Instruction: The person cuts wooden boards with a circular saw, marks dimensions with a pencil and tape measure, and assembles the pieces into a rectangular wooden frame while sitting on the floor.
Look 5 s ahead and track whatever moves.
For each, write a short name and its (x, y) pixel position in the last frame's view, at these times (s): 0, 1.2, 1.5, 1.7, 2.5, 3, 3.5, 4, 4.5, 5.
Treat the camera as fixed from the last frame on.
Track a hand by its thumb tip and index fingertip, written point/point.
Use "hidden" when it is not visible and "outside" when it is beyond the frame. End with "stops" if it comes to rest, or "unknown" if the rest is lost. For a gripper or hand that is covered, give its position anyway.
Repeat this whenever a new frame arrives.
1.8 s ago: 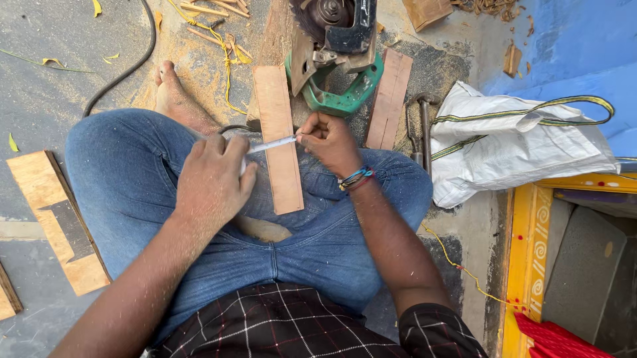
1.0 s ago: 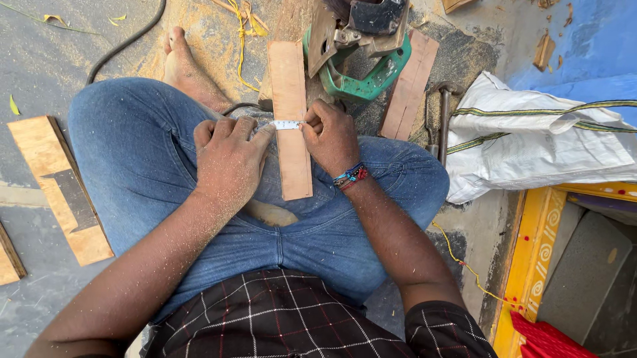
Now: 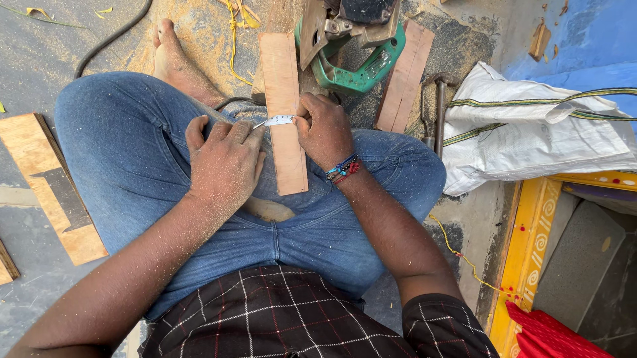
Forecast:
blue and white tape measure: (235, 134) (250, 152) (254, 157) (215, 168) (63, 208) outside stops
pinkish plywood strip: (284, 113) (280, 119) (262, 125) (239, 137) (1, 172) outside stops
green circular saw with black cord: (350, 35) (350, 35) (350, 35) (350, 35) (350, 35) (375, 33) (483, 78) outside (486, 65) outside
left hand: (261, 155)/(259, 126) (268, 149)/(259, 94) (277, 154)/(262, 111) (238, 152)/(249, 136) (19, 180)/outside (149, 156)/(117, 119) (377, 159)/(371, 103) (278, 86)/(266, 85) outside outside
right hand: (295, 119)/(305, 116) (284, 147)/(290, 122) (281, 154)/(272, 127) (265, 171)/(250, 148) (419, 50)/(399, 45) (398, 28)/(390, 29) (449, 62)/(443, 64) (551, 122)/(544, 125) (426, 74)/(422, 79) (259, 3)/outside

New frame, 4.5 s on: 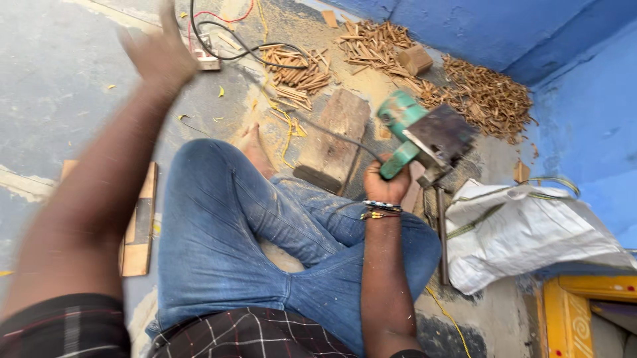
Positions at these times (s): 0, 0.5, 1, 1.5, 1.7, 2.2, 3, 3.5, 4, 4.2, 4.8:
blue and white tape measure: (77, 234) (77, 234) (77, 234) (77, 234) (77, 234) (77, 234) (77, 234) (77, 234) (77, 234) (77, 234) (95, 195)
green circular saw with black cord: (423, 134) (279, 86) (186, 83) (180, 95) (179, 89) (195, 82) (181, 79) stops
left hand: (201, 54)/(165, 18) (230, 78)/(259, 90) (170, 99)/(190, 101) (152, 107)/(176, 100) (157, 97)/(177, 102) (192, 88)/(197, 92) (255, 137)/(248, 134) (256, 139)/(250, 136) (236, 145)/(234, 127) (178, 173)/(173, 152) (122, 192)/(108, 181)
right hand: (405, 158)/(403, 161) (293, 118)/(290, 115) (217, 97)/(206, 99) (211, 96)/(196, 101) (211, 101)/(210, 106) (387, 140)/(392, 137) (352, 156)/(359, 139) (349, 166)/(351, 156) (348, 168)/(360, 173) (339, 162)/(354, 169) (377, 180)/(405, 177)

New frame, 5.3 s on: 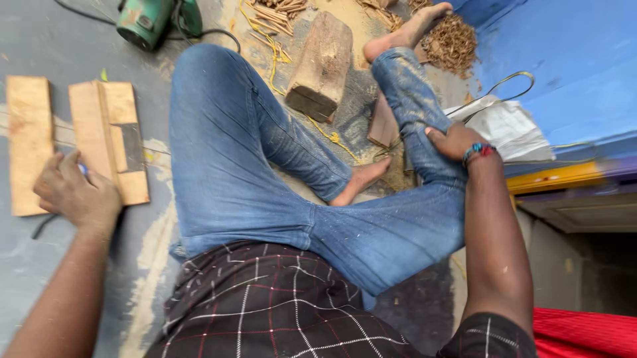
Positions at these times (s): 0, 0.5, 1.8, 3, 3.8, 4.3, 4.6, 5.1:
blue and white tape measure: (72, 169) (64, 165) hidden hidden hidden hidden (27, 169) (182, 103)
pinkish plywood strip: (92, 141) (92, 141) (92, 141) (7, 92) outside outside (21, 98) (111, 48)
plywood board with dark patch: (125, 143) (125, 143) (125, 143) (34, 85) outside outside (5, 111) (100, 66)
plain yellowish plywood board: (31, 144) (31, 144) hidden hidden (22, 112) (25, 126) outside (100, 69)
left hand: (90, 184)/(83, 165) (85, 169)/(67, 152) unknown
right hand: (426, 130)/(453, 133) (396, 100)/(411, 106) (389, 98)/(405, 79) (347, 98)/(348, 72) (340, 106)/(342, 80) stops

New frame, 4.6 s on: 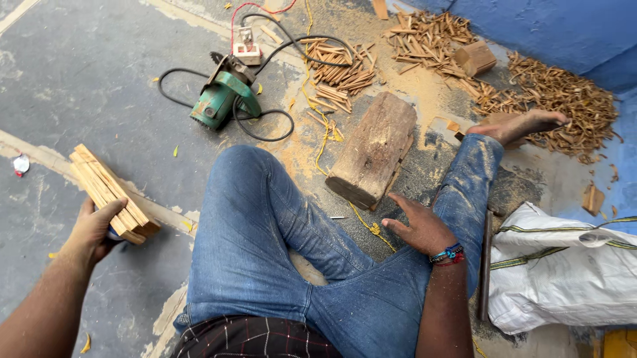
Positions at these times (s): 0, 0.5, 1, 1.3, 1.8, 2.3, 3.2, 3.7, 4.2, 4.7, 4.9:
blue and white tape measure: (114, 235) (230, 204) (369, 167) (383, 180) (379, 174) (374, 196) hidden hidden hidden hidden hidden
pinkish plywood strip: (119, 189) (172, 170) (423, 140) (440, 154) (450, 139) (427, 155) (411, 166) stops
plywood board with dark patch: (111, 194) (170, 176) (411, 139) (427, 154) (434, 138) (418, 156) (402, 162) stops
plain yellowish plywood board: (102, 200) (161, 185) (400, 139) (415, 153) (422, 136) (409, 157) (393, 164) (395, 165) (395, 161) stops
left hand: (120, 202)/(106, 189) (151, 198)/(173, 179) (386, 187)/(381, 123) (402, 190)/(406, 144) (396, 189)/(399, 145) (395, 206)/(388, 161) (384, 193)/(376, 165) (384, 201)/(379, 168) (375, 218)/(378, 175) stops
right hand: (384, 222)/(392, 193) (380, 223)/(388, 194) (391, 160)/(387, 142) (402, 174)/(404, 159) (393, 174)/(408, 150) (400, 170)/(400, 162) (393, 177)/(403, 172) (393, 176)/(406, 165) stops

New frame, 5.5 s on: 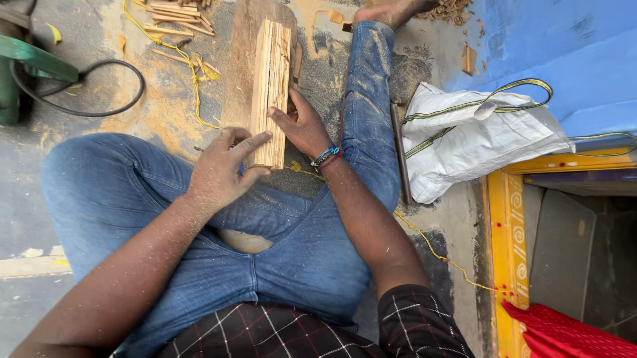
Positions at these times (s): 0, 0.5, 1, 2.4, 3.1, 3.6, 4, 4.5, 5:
blue and white tape measure: (240, 170) (237, 174) (238, 173) (225, 160) (267, 120) (209, 109) (203, 119) (208, 121) (209, 119)
pinkish plywood strip: (280, 97) (278, 97) (277, 96) (277, 97) (280, 49) (280, 49) (282, 96) stops
left hand: (269, 176)/(267, 135) (264, 174)/(265, 137) (262, 171)/(264, 136) (251, 164)/(223, 106) (295, 150)/(296, 51) (227, 114)/(224, 109) (213, 118)/(209, 117) (223, 120)/(211, 118) (223, 120)/(213, 117)
right hand: (271, 110)/(280, 89) (270, 110)/(279, 90) (269, 109)/(279, 87) (278, 98)/(286, 89) (277, 121)/(278, 99) (285, 117)/(289, 111) (277, 119)/(289, 99) (278, 118)/(280, 91) (279, 119)/(274, 102)

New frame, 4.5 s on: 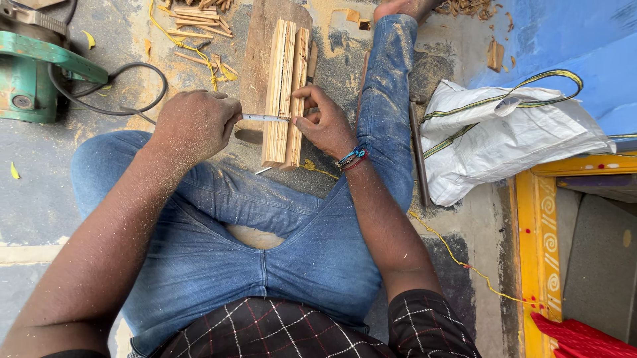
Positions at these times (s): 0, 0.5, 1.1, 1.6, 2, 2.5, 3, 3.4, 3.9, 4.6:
blue and white tape measure: (221, 118) (222, 117) (223, 115) (224, 115) (225, 108) (242, 122) (259, 136) stops
pinkish plywood strip: (297, 96) (295, 96) (296, 96) (297, 96) (297, 94) (295, 99) (301, 102) (301, 104) (309, 106) (324, 91)
plywood board with dark patch: (284, 93) (284, 93) (284, 93) (284, 93) (284, 93) (285, 96) (285, 96) (287, 100) (282, 96) (277, 129)
plain yellowish plywood board: (274, 92) (274, 92) (274, 92) (274, 92) (274, 92) (275, 95) (277, 94) (277, 98) (273, 94) (267, 127)
left hand: (238, 119)/(228, 117) (238, 119)/(229, 116) (229, 117)/(229, 113) (224, 117)/(227, 112) (248, 107)/(239, 108) (291, 109)/(269, 67) (289, 110)/(267, 66) (290, 103)/(268, 69) (292, 93)/(266, 69) (284, 127)/(259, 119)
right hand: (293, 117)/(295, 90) (294, 118)/(289, 101) (297, 120)/(289, 100) (296, 120)/(288, 100) (293, 117)/(290, 96) (293, 121)/(308, 80) (297, 116)/(308, 86) (289, 110)/(300, 90) (307, 110)/(311, 93) (324, 110)/(329, 80)

